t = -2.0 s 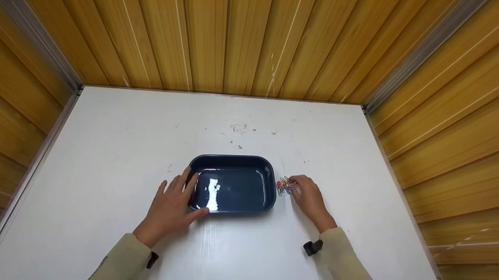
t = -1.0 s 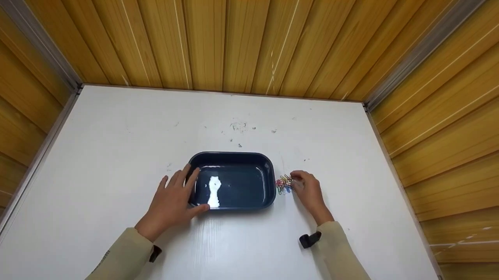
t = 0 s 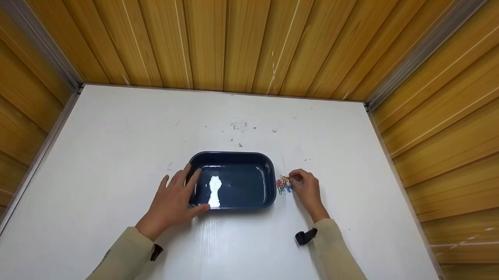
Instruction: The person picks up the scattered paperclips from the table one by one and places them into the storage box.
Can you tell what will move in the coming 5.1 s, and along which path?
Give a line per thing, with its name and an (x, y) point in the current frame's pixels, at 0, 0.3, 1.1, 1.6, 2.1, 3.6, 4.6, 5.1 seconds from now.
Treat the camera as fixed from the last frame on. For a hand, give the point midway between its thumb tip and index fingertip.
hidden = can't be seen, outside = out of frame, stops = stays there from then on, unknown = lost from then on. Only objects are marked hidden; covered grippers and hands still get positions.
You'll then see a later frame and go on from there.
dark paperclip: (289, 177) (289, 177) (289, 176) (287, 173) (282, 170) (264, 168) hidden hidden
right hand: (294, 180) (295, 179) (296, 178) (295, 176) (290, 172) (272, 170) (276, 169) (281, 168)

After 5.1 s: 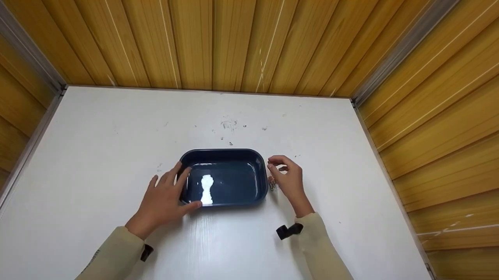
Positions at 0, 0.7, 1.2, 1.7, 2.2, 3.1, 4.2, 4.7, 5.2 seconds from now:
right hand: (272, 164) (279, 166) (284, 167) (285, 169) (286, 173) (287, 177) (284, 180) stops

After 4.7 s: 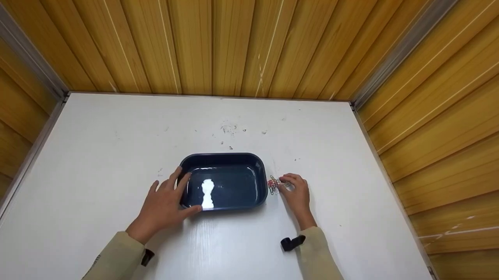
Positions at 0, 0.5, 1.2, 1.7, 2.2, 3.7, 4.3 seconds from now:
white paperclip: hidden hidden hidden (278, 180) (277, 179) (273, 176) (266, 174)
right hand: (283, 184) (284, 184) (285, 182) (284, 181) (283, 180) (280, 179) (274, 177)

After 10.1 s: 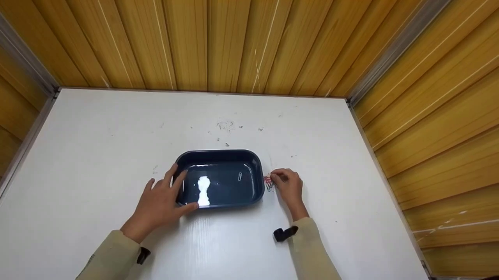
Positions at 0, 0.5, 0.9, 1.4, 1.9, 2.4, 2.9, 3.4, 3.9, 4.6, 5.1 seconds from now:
yellow paperclip: (269, 175) (270, 175) (271, 175) (270, 173) (265, 172) (257, 170) (252, 169) (249, 169) (248, 177) stops
right hand: (276, 176) (278, 178) (278, 177) (277, 175) (271, 174) (263, 171) (258, 170) (253, 171) (260, 168) (271, 166) (277, 166)

